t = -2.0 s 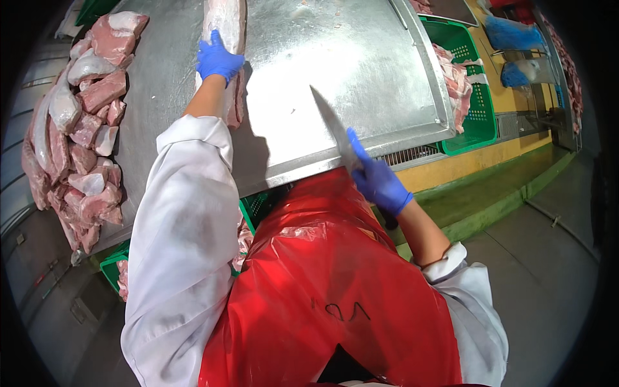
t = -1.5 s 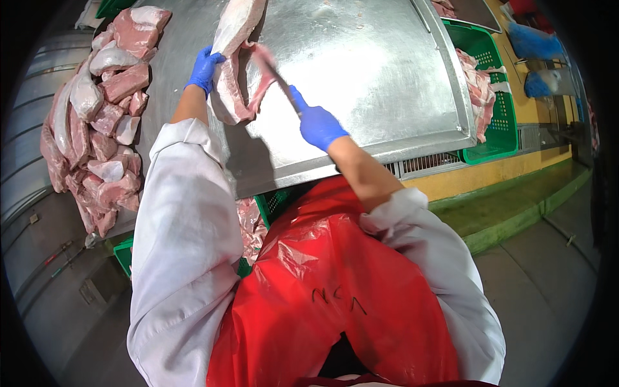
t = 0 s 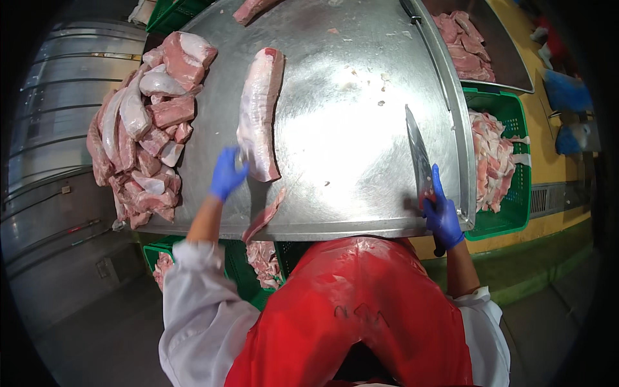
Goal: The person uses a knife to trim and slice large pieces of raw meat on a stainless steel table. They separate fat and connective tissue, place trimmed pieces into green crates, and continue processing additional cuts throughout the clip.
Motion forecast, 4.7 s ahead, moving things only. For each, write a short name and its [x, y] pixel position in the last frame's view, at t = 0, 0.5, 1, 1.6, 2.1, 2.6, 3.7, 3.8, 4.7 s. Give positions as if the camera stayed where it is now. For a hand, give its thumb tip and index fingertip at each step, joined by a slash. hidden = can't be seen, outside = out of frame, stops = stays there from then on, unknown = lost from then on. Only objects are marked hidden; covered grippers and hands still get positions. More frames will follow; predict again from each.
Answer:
large black-handled knife: [424, 179] [406, 114] [376, 110] [374, 156] [422, 87] [367, 135] [328, 130] [317, 120] [289, 148]
long pork loin: [259, 114] [304, 111] [310, 122] [305, 121] [298, 126] [288, 129] [297, 121] [295, 122] [302, 123]
wide pale strip of fat: hidden hidden hidden hidden hidden [329, 101] [314, 84] [311, 84] [341, 81]
left hand: [247, 165]/[238, 149] [321, 118]/[301, 86] [300, 147]/[290, 117] [291, 142]/[287, 118] [358, 107]/[346, 106] [340, 104]/[336, 110] [320, 65]/[322, 72] [319, 62]/[320, 70] [354, 73]/[350, 75]
right hand: [427, 202]/[437, 167] [406, 132]/[416, 103] [372, 120]/[385, 93] [377, 169]/[386, 140] [414, 94]/[430, 69] [373, 146]/[369, 115] [333, 141]/[327, 111] [320, 129]/[315, 100] [291, 166]/[293, 139]

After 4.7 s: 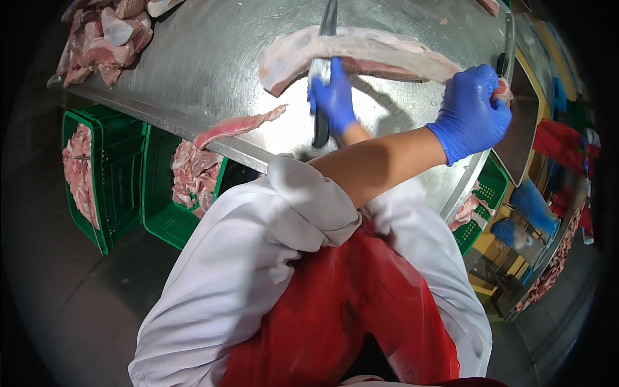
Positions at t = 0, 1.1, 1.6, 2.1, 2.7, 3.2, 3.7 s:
large black-handled knife: [321, 70] [252, 110] [251, 89] [422, 39] [413, 53] [404, 81] [447, 130]
long pork loin: [346, 56] [341, 52] [325, 54] [325, 54] [335, 51] [334, 52] [341, 53]
thin red meat strip: [235, 125] [235, 125] [235, 125] [199, 123] hidden hidden hidden
wide pale strip of fat: [416, 56] [410, 93] [482, 192] hidden hidden [446, 210] [446, 210]
left hand: [498, 95]/[494, 92] [554, 212]/[553, 207] [520, 291]/[537, 288] [179, 139]/[180, 133] [287, 85]/[282, 54] [268, 77]/[277, 51] [316, 59]/[314, 39]
right hand: [311, 88]/[331, 64] [245, 72]/[250, 64] [254, 113]/[261, 70] [420, 51]/[436, 30] [412, 62]/[425, 42] [404, 85]/[421, 60] [428, 153]/[450, 130]

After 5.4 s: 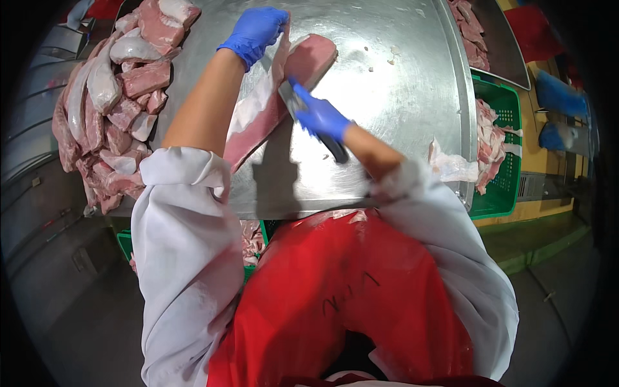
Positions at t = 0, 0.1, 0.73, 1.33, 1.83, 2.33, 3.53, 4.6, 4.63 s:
large black-handled knife: [291, 100] [293, 124] [261, 138] [235, 137] [220, 188] [431, 148] [292, 155] stops
long pork loin: [274, 104] [268, 106] [260, 111] [267, 109] [267, 109] [267, 109] [267, 109] [290, 105] [292, 103]
narrow strip of fat and sinew: [277, 63] [269, 65] [249, 83] [191, 137] [227, 157] hidden hidden hidden hidden
left hand: [287, 20]/[287, 24] [277, 20]/[278, 26] [269, 9]/[271, 23] [156, 5]/[160, 18] unknown
right hand: [299, 108]/[290, 79] [304, 135]/[293, 101] [268, 155]/[265, 119] [245, 158]/[241, 123] [225, 198]/[205, 164] [421, 160]/[443, 139] [303, 163]/[289, 134] [309, 159]/[285, 138] [302, 156]/[281, 135]

